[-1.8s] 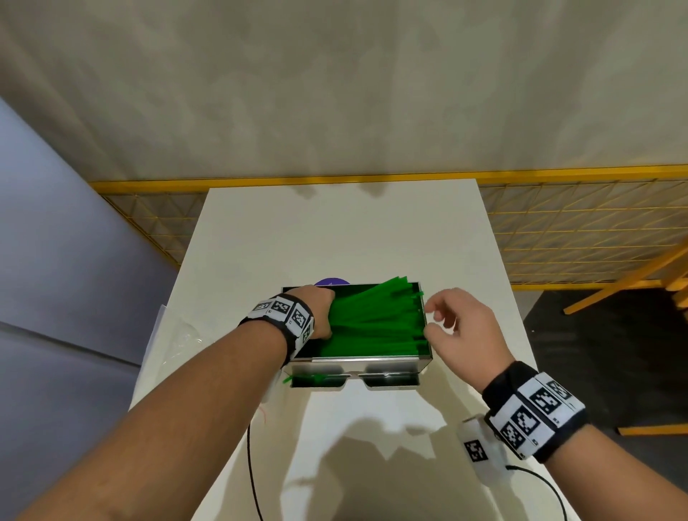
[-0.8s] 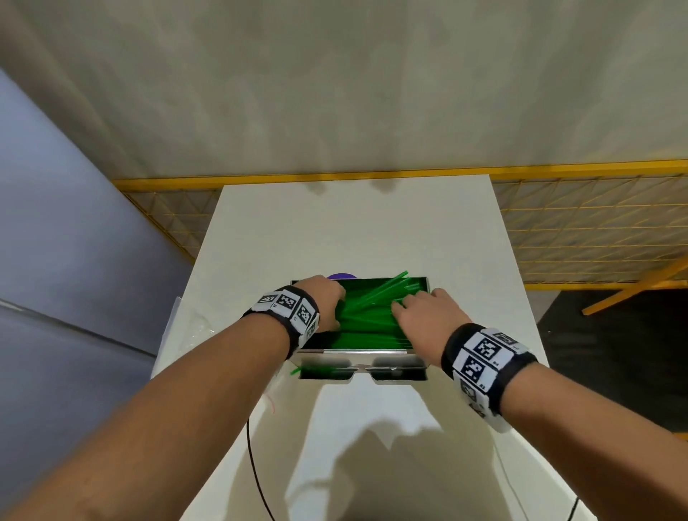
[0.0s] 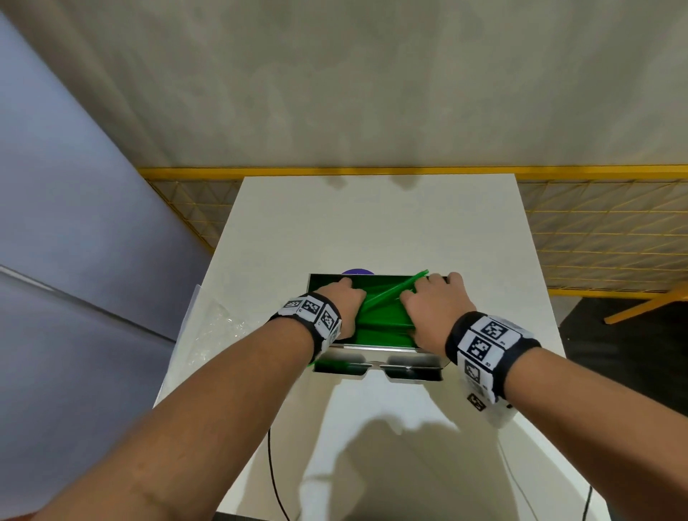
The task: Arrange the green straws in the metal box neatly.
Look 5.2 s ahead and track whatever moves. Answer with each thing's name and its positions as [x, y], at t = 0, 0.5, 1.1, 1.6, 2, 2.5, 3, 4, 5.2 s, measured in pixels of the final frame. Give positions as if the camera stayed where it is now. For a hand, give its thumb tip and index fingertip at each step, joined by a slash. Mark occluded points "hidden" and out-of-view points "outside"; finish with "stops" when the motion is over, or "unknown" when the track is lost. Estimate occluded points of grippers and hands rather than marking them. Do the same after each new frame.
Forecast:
bunch of green straws: [382, 313] [382, 315] [376, 313] [385, 314] [381, 313] [399, 314] stops
left hand: [347, 326]/[355, 311] [349, 326]/[356, 309] [349, 310]/[351, 300] [349, 303]/[357, 292] [348, 310]/[354, 295] [346, 305]/[350, 301] [343, 316]/[345, 309] [355, 329]/[352, 307] [355, 327]/[357, 301]
right hand: [415, 329]/[413, 309] [418, 324]/[399, 301] [393, 328]/[399, 297] [437, 313]/[413, 291] [398, 322]/[411, 295] [465, 316]/[458, 316] [456, 308]/[450, 293] [449, 293]/[450, 300] [580, 272]/[589, 296]

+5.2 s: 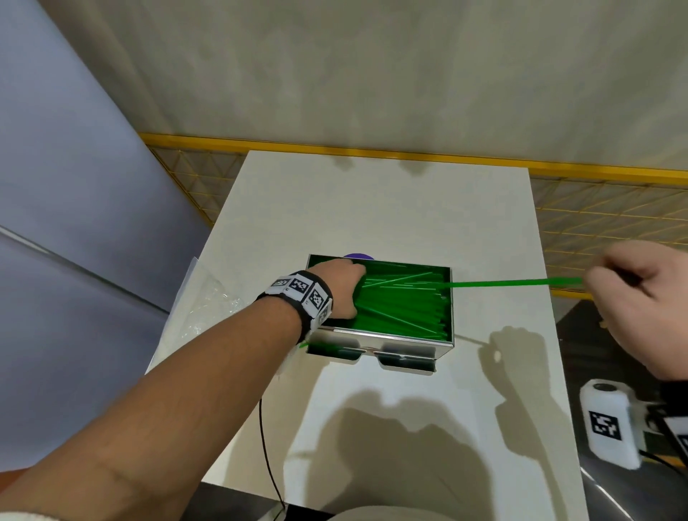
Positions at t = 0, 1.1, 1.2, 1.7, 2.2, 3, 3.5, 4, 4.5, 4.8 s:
bunch of green straws: [393, 301] [379, 302] [380, 303] [378, 303] [378, 299] [379, 300] [390, 301] [385, 301] [377, 299] [378, 299]
left hand: [352, 312]/[355, 286] [354, 323]/[353, 287] [350, 322]/[353, 285] [347, 322]/[352, 292] [349, 302]/[348, 281] [351, 296]/[370, 282] [370, 300]/[368, 305] [366, 295]/[364, 285] [343, 301]/[349, 296] [351, 301]/[349, 292]
right hand: [591, 271]/[598, 297] [410, 322]/[414, 300] [407, 323]/[413, 302] [406, 325]/[405, 296] [407, 307]/[404, 279] [424, 312]/[412, 304] [422, 299]/[417, 306] [417, 304]/[410, 304] [416, 293]/[406, 290] [419, 309]/[413, 315]

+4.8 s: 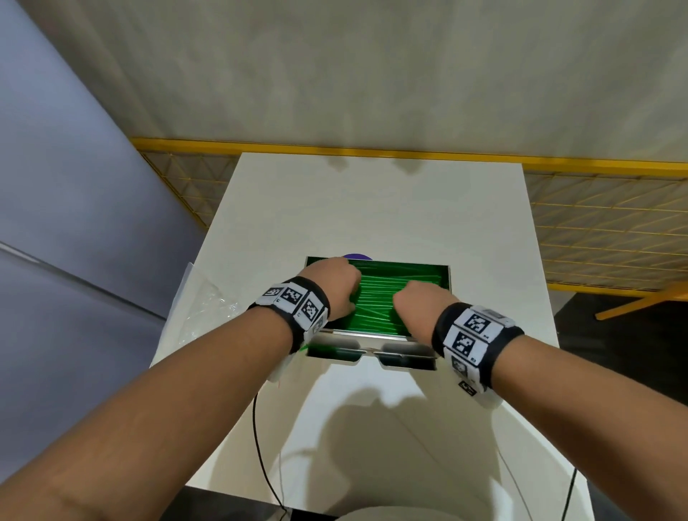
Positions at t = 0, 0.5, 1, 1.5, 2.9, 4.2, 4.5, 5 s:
left hand: [351, 302]/[348, 294] [335, 305]/[332, 308] [345, 297]/[334, 293] [355, 299]/[365, 287] [354, 326]/[344, 317] [346, 303]/[337, 295] [347, 298]/[340, 294] [339, 299]/[344, 287]
right hand: [419, 309]/[413, 315] [456, 269]/[454, 278] [490, 278]/[497, 281] [406, 320]/[406, 328] [410, 310]/[397, 292] [402, 311]/[407, 291] [388, 304]/[384, 301] [406, 310]/[398, 302]

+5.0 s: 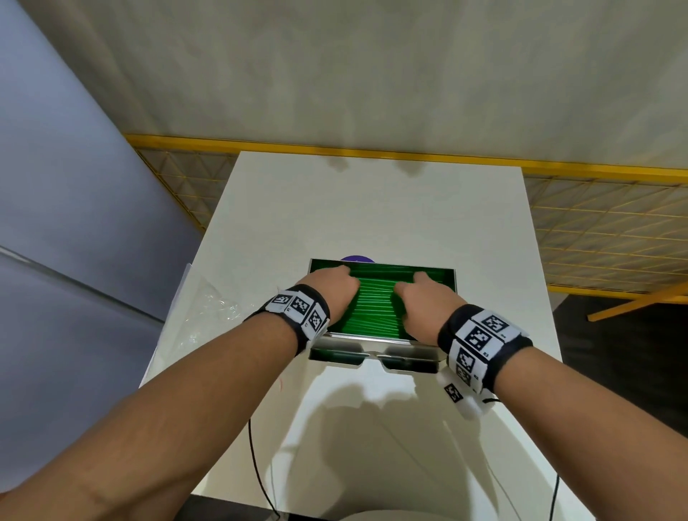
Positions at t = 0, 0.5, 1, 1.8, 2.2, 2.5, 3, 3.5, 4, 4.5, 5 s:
left hand: [343, 301]/[348, 290] [327, 287]/[341, 282] [312, 323]/[321, 323] [351, 322]/[336, 329] [348, 324]/[343, 318] [350, 307]/[353, 295] [351, 306]/[356, 306] [333, 300]/[346, 313] [352, 309]/[352, 318] [347, 306]/[353, 306] [333, 317]/[336, 325]
right hand: [412, 313]/[403, 305] [406, 316]/[388, 325] [418, 320]/[401, 336] [424, 318]/[402, 313] [421, 321]/[405, 319] [419, 312]/[404, 307] [426, 315]/[408, 320] [432, 323]/[405, 324] [415, 312]/[395, 305] [409, 313]/[398, 310] [428, 320]/[417, 339]

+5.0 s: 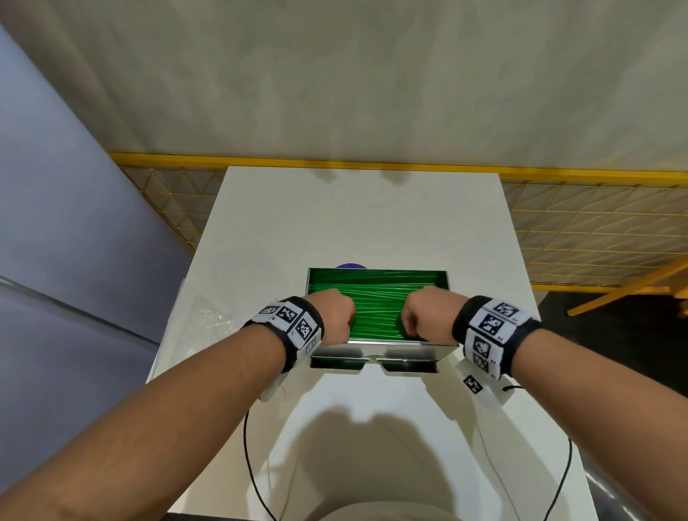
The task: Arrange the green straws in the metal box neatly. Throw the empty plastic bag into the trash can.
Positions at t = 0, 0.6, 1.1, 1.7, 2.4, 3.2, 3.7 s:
clear plastic bag: [201, 324] [201, 324] [201, 324] [201, 324] [188, 389] [195, 315] [526, 403]
left hand: [334, 323]/[337, 331] [343, 311]/[349, 296] [335, 308]/[343, 304] [241, 378]/[197, 311] [160, 405]/[168, 379] [157, 320]/[152, 300] [310, 443]/[324, 407]
right hand: [425, 320]/[417, 339] [410, 308]/[401, 302] [419, 303]/[408, 301] [457, 425]/[461, 431] [197, 416]/[184, 348] [141, 318]/[117, 323] [519, 368]/[515, 375]

